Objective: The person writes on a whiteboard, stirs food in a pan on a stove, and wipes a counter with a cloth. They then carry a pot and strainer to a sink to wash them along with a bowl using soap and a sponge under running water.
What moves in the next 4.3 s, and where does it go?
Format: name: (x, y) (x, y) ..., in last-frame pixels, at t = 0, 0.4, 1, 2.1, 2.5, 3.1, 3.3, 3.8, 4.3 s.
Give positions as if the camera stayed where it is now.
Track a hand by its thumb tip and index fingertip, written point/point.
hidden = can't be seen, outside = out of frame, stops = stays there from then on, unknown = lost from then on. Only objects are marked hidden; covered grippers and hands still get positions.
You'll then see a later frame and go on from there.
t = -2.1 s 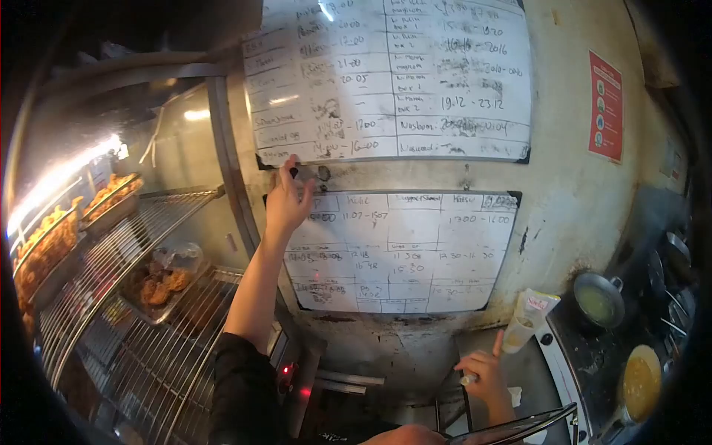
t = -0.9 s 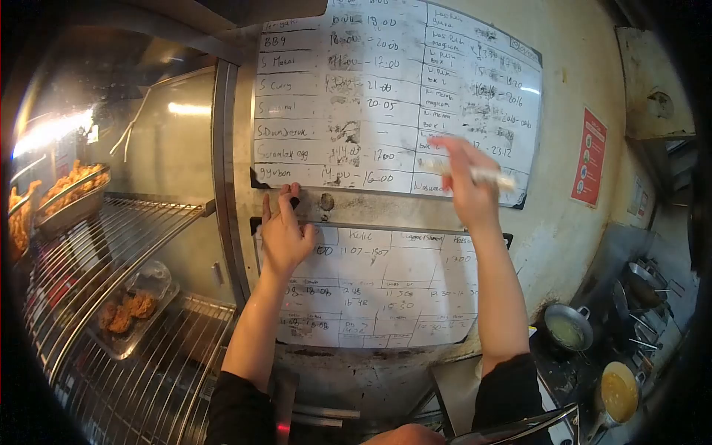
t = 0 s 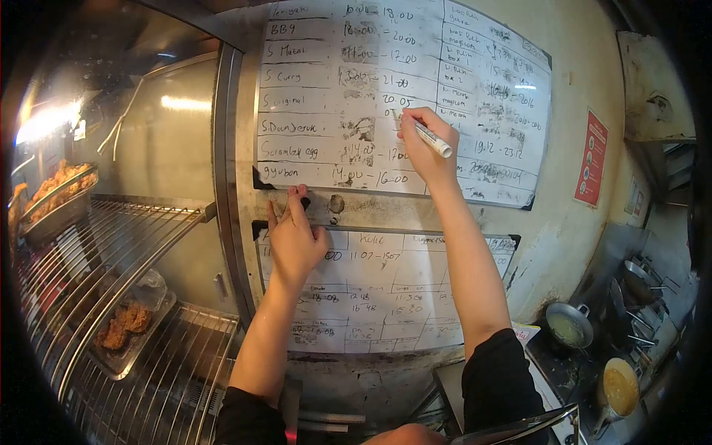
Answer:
white whiteboard marker: (431, 138) (439, 145) (446, 148) (481, 411) (424, 444) hidden hidden hidden hidden
black marker cap: (305, 204) (305, 204) (306, 204) (431, 422) hidden hidden hidden hidden hidden
crumpled white tissue: hidden hidden hidden (500, 417) (500, 417) (500, 417) (500, 417) (507, 415) (471, 378)
folded white tissue: (536, 418) (536, 418) (536, 418) (536, 418) (536, 418) (536, 418) (536, 418) (578, 404) (564, 406)
left hand: (311, 229)/(296, 192) (311, 229)/(293, 190) (312, 228)/(296, 191) (433, 430)/(432, 420) outside (269, 425)/(271, 425) (280, 420)/(277, 417) (507, 419)/(511, 413) (471, 389)/(471, 381)
right hand: (405, 118)/(404, 119) (416, 123)/(414, 124) (424, 127)/(423, 126) (463, 413)/(455, 414) outside outside outside (523, 443)/(526, 431) (523, 430)/(522, 421)

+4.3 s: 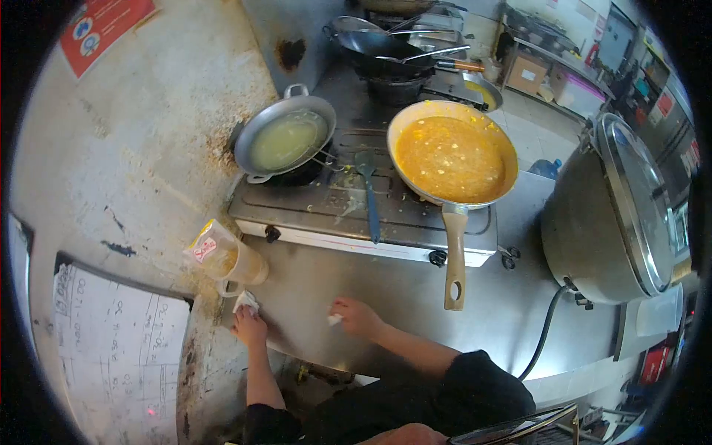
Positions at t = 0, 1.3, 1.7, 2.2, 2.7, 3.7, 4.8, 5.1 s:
folded white tissue: (335, 318) (397, 324) (405, 326) stops
blue-grey spatula: (370, 198) (441, 138) (520, 163) (445, 181) (436, 144) (453, 139) (453, 119) (427, 134)
left hand: (256, 317)/(248, 308) (392, 342)/(395, 329) (449, 253)/(469, 266) (463, 257)/(468, 269) (461, 258)/(463, 271) (459, 258)/(462, 267) stops
right hand: (345, 318)/(331, 312) (510, 224)/(500, 185) (552, 146)/(550, 146) (484, 177)/(478, 176) (466, 153)/(466, 157) (484, 142)/(478, 139) (490, 118)/(487, 116) (466, 125)/(460, 123)

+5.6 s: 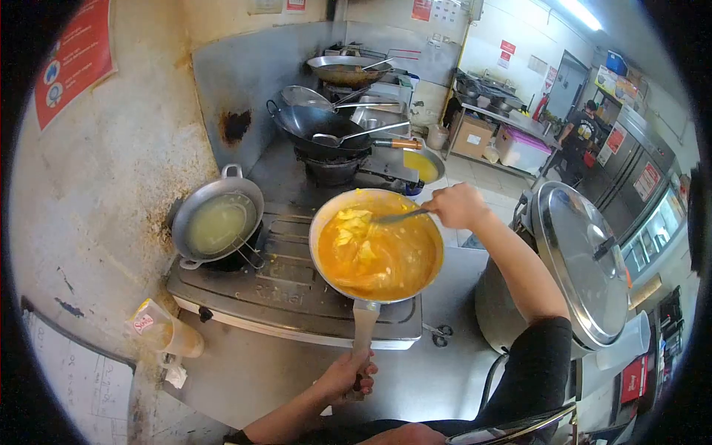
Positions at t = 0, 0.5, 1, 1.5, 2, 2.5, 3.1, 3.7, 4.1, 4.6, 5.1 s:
blue-grey spatula: (400, 216) (418, 234) (410, 239) (414, 249) (416, 227) (392, 258) (406, 201) (424, 284) (370, 264) (407, 225) (388, 243)
right hand: (437, 218)/(427, 216) (442, 235)/(439, 236) (436, 242)/(435, 242) (437, 252)/(433, 250) (439, 230)/(439, 228) (413, 259)/(407, 256) (447, 205)/(430, 199) (444, 281)/(452, 283) (397, 267)/(399, 269) (434, 234)/(431, 230) (401, 247)/(392, 241)

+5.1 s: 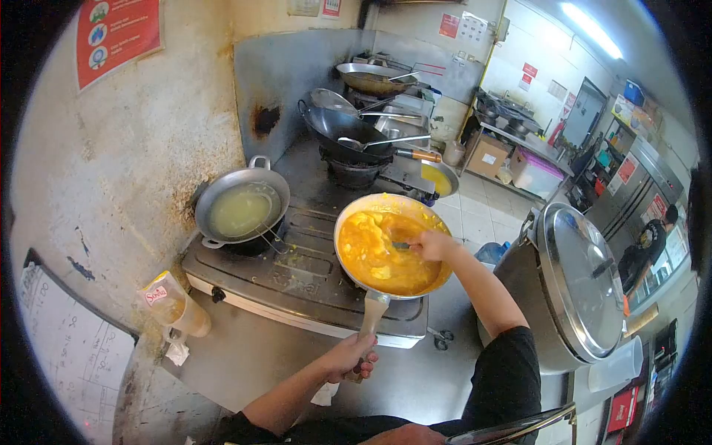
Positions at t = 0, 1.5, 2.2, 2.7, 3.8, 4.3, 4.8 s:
blue-grey spatula: (404, 245) (366, 221) (448, 231) (422, 287) (417, 251) (433, 269) (435, 263)
left hand: (374, 337)/(375, 345) (374, 338)/(375, 346) (366, 334)/(374, 343) (365, 332)/(375, 341) (372, 333)/(379, 345) (369, 344)/(375, 350) (328, 359)/(341, 355)
right hand: (416, 249)/(407, 244) (397, 206)/(395, 202) (477, 230)/(474, 231) (445, 289)/(451, 296) (434, 260)/(431, 259) (462, 310)/(454, 283) (451, 313)/(452, 285)

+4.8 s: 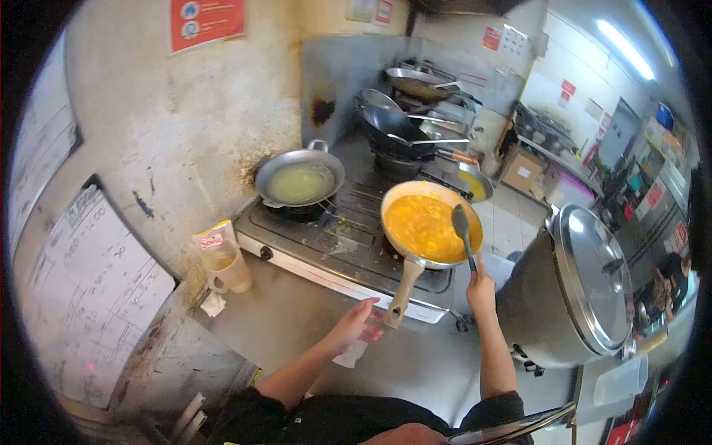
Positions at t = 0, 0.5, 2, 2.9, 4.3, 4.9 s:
orange cloth: hidden hidden (629, 334) (629, 334) hidden (641, 393)
left hand: (368, 303)/(378, 306) (289, 371)/(292, 365) (583, 438)/(583, 438) (649, 331)/(646, 334) (640, 322)/(637, 320) unknown
right hand: (475, 281)/(478, 257) (357, 267)/(363, 260) outside (637, 345)/(636, 344) unknown

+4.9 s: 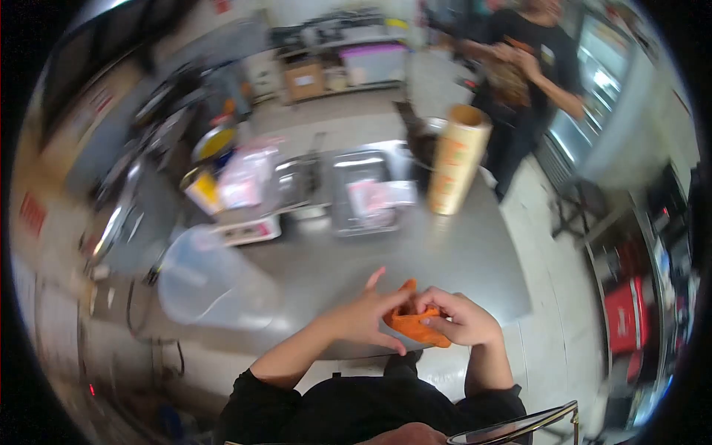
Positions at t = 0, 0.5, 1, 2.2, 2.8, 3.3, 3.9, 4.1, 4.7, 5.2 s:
orange cloth: (416, 319) (170, 398) (144, 384) (107, 316) (86, 266) (91, 252) stops
black-handled scissors: hidden hidden (134, 262) (134, 262) (128, 290) (121, 302) stops
left hand: (402, 338)/(411, 298) (146, 422)/(148, 416) (128, 392)/(132, 388) (92, 311)/(99, 309) (76, 267)/(77, 264) (82, 255)/(84, 253) stops
right hand: (428, 320)/(424, 311) (148, 389)/(142, 383) (128, 370)/(131, 372) (94, 296)/(93, 294) (121, 298)/(124, 292) (114, 310)/(117, 305) (118, 308)/(122, 305) (118, 308)/(121, 304) (116, 305)/(119, 301) (119, 312)/(121, 302)

